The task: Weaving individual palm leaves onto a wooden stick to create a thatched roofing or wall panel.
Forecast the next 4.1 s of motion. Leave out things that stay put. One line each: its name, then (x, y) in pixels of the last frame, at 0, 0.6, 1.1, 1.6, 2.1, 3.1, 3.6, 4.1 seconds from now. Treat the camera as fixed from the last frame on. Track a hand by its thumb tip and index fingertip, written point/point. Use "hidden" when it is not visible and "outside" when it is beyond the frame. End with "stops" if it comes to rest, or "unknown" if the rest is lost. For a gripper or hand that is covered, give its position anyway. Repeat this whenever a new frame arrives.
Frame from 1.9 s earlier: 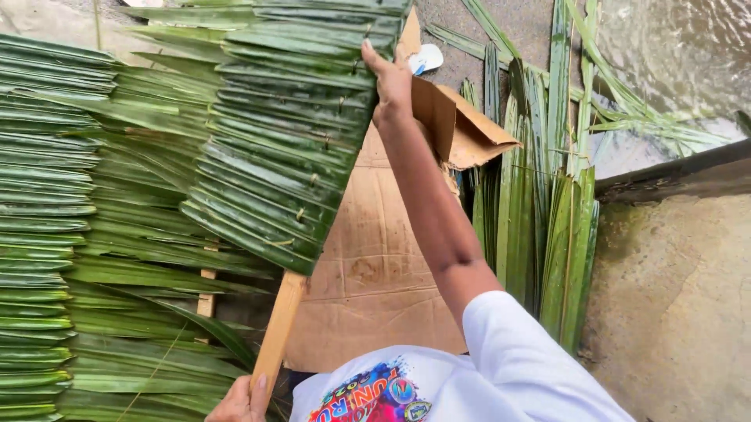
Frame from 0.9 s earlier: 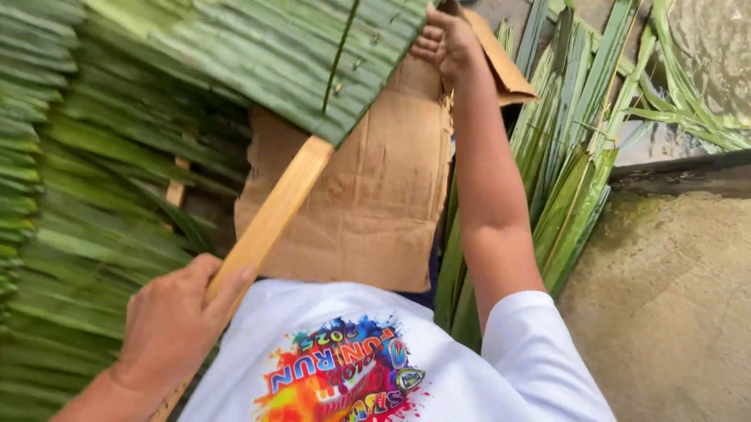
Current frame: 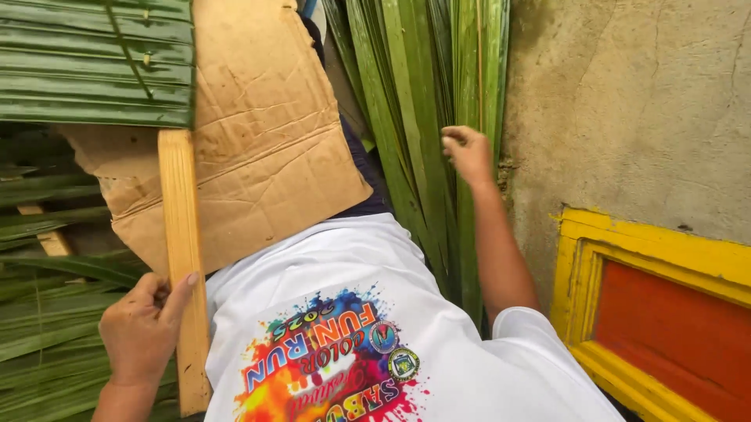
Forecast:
palm thatch panel on wooden stick: (117, 70) (87, 26) stops
long green palm leaf: hidden (415, 122) (376, 115) (343, 122) (381, 111) (363, 104) (352, 97) (363, 85)
long green palm leaf: hidden hidden hidden (362, 79) (478, 109) hidden hidden hidden
long dark green palm leaf: hidden hidden hidden hidden hidden hidden (421, 42) (430, 77)
thin green stitching strip: (127, 49) (119, 11) stops
left hand: (191, 280)/(169, 306) (355, 169)/(341, 165) (382, 90)/(377, 96) (343, 94)/(347, 96) (377, 68)/(379, 68) (358, 64)/(361, 65) (349, 63)/(353, 61) (347, 46)/(359, 37)
right hand: (446, 141)/(443, 130) (407, 144)/(407, 135) (408, 134)/(402, 146) (367, 105)/(374, 100) (491, 95)/(486, 88) (407, 83)/(429, 55) (416, 78)/(421, 71) (460, 130)/(453, 119)

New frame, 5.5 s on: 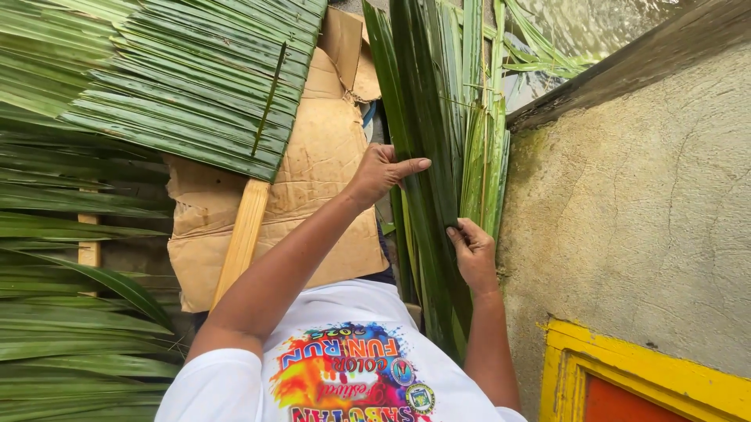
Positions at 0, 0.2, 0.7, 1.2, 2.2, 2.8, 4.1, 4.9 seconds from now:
long green palm leaf: (405, 152) (406, 153) (402, 163) (246, 179) (231, 208) (237, 211) (238, 210) (246, 211)
long dark green palm leaf: (432, 147) (435, 147) (421, 164) (277, 148) (239, 190) (251, 198) stops
left hand: (424, 164)/(421, 159) (431, 166)/(426, 162) (415, 146)/(408, 147) (251, 147)/(224, 192) (221, 191)/(206, 209) (245, 191)/(231, 212) (245, 189)/(229, 214) (250, 187)/(209, 218)
right hand: (452, 226)/(444, 226) (452, 225)/(444, 225) (437, 227)/(445, 216) (374, 205)/(367, 185) (279, 204)/(286, 202) (277, 202)/(280, 200) (276, 202)/(278, 201) (292, 205)/(290, 191)

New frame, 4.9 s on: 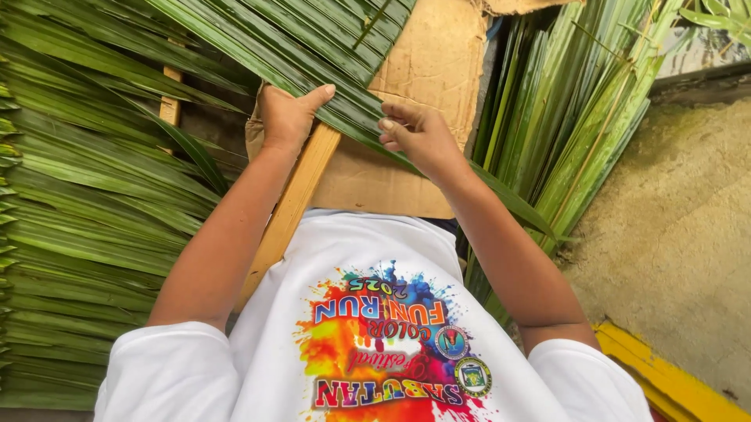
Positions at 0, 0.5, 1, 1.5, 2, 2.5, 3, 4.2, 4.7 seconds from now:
palm thatch panel on wooden stick: (340, 26) (340, 26) (340, 38) (335, 56) (354, 39) (329, 22) (333, 20) (325, 10) (332, 3)
long green palm leaf: (329, 115) (338, 114) (276, 78) (290, 73) (290, 48) (277, 65) (254, 58) (252, 56) (252, 51)
long dark green palm leaf: (343, 103) (348, 98) (288, 64) (304, 60) (304, 36) (284, 49) (265, 42) (263, 40) (263, 35)
thin green stitching strip: (371, 23) (371, 23) (368, 33) (375, 24) (382, 15) (389, 6) (389, 2) outside outside
left hand: (336, 88)/(290, 112) (335, 85)/(281, 100) (332, 72)/(292, 99) (282, 107)/(291, 135) (324, 82)/(319, 89) (253, 99)/(251, 106) (327, 61)/(314, 75) (318, 54)/(279, 93) (317, 50)/(277, 89)
right hand: (382, 123)/(381, 106) (376, 123)/(375, 118) (329, 89)/(335, 92) (333, 72)/(338, 69) (344, 50)/(349, 50) (337, 70)/(344, 68) (333, 75)/(338, 70) (364, 79)/(369, 101) (350, 132)/(348, 108)

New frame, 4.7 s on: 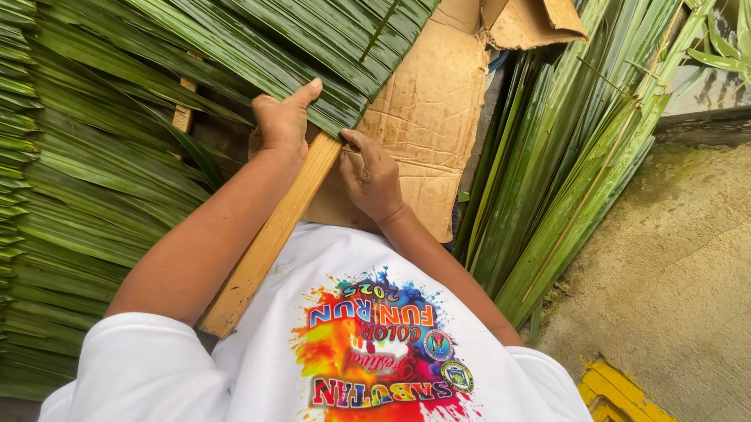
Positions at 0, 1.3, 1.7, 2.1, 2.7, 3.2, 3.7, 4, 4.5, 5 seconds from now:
palm thatch panel on wooden stick: (329, 41) (335, 38) (339, 37) (339, 29) (344, 21) (346, 13) (338, 18) stops
long green palm leaf: (258, 75) (261, 68) (268, 64) (268, 50) (262, 47) (266, 50) (261, 59) stops
long dark green palm leaf: (270, 61) (276, 54) (280, 50) (281, 38) (277, 36) (279, 36) (273, 44) stops
thin green stitching strip: (378, 33) (382, 32) (384, 31) (383, 23) (381, 14) (396, 9) stops
left hand: (320, 77)/(280, 110) (332, 81)/(287, 99) (335, 71)/(302, 99) (334, 58)/(290, 74) (330, 59)/(288, 89) (337, 65)/(281, 86) (331, 72)/(286, 94) (332, 73)/(286, 97) (329, 74)/(289, 97) (329, 74)/(292, 94)
right hand: (347, 155)/(346, 132) (355, 141)/(356, 130) (359, 138)/(360, 131) (359, 114)/(360, 103) (374, 96)/(369, 73) (357, 135)/(360, 118) (378, 120)/(380, 114) (372, 114)/(376, 108) (376, 108)/(374, 104) (370, 107)/(372, 106)

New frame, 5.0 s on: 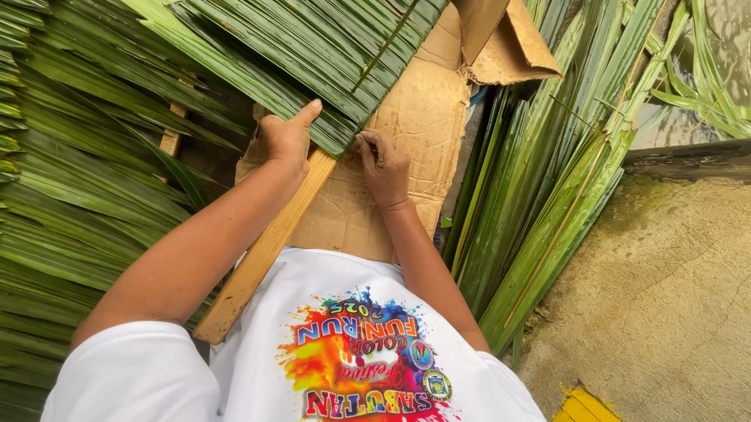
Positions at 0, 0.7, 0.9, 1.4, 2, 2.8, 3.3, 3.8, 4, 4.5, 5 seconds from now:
left hand: (319, 103)/(282, 121) (322, 100)/(283, 118) (320, 100)/(282, 116) (322, 101)/(282, 117) (322, 104)/(283, 118) (322, 109)/(293, 120) (323, 101)/(284, 117) (323, 96)/(287, 112) (321, 97)/(284, 113) (325, 101)/(292, 110) (313, 100)/(295, 106)
right hand: (358, 135)/(360, 135) (358, 141)/(360, 136) (338, 167)/(362, 133) (343, 158)/(353, 142) (338, 117)/(359, 108) (357, 119)/(354, 122) (344, 162)/(349, 153) (353, 153)/(359, 146) (354, 153)/(358, 148) (384, 117)/(380, 118) (347, 107)/(356, 105)

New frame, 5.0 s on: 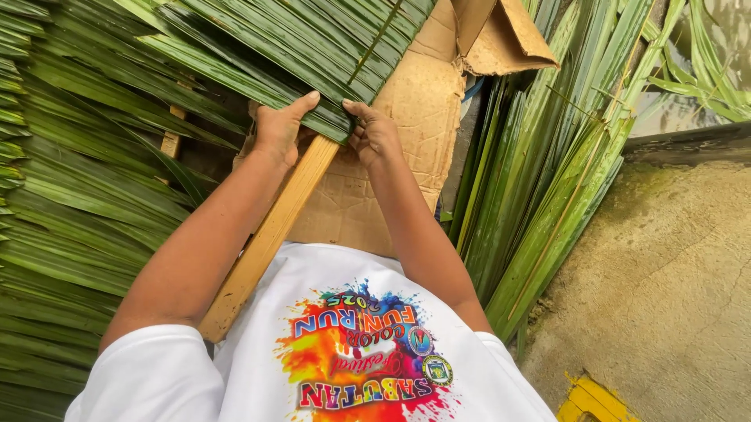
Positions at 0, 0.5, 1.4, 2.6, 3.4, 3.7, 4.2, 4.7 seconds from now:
palm thatch panel on wooden stick: (319, 45) (321, 47) (314, 44) (324, 49) (326, 48) (325, 52) (324, 41) (317, 18)
long green palm leaf: (252, 87) (251, 82) (246, 74) (260, 77) (261, 76) (261, 78) (256, 68) (243, 44)
long dark green palm leaf: (263, 73) (262, 69) (256, 62) (269, 68) (271, 66) (271, 69) (266, 59) (256, 33)
thin green stitching strip: (374, 43) (370, 44) (379, 36) (348, 85) (349, 86) (344, 84) (343, 81) (338, 45)
left hand: (307, 100)/(290, 106) (313, 94)/(285, 108) (325, 93)/(310, 110) (329, 95)/(299, 108) (332, 94)/(316, 105) (332, 94)/(320, 103) (335, 89)/(324, 95) (326, 59)/(276, 76)
right hand: (340, 104)/(349, 103) (329, 94)/(340, 103) outside (331, 95)/(343, 98) (331, 95)/(343, 97) (329, 95)/(342, 98) (337, 81)/(350, 94) (335, 96)/(338, 85)

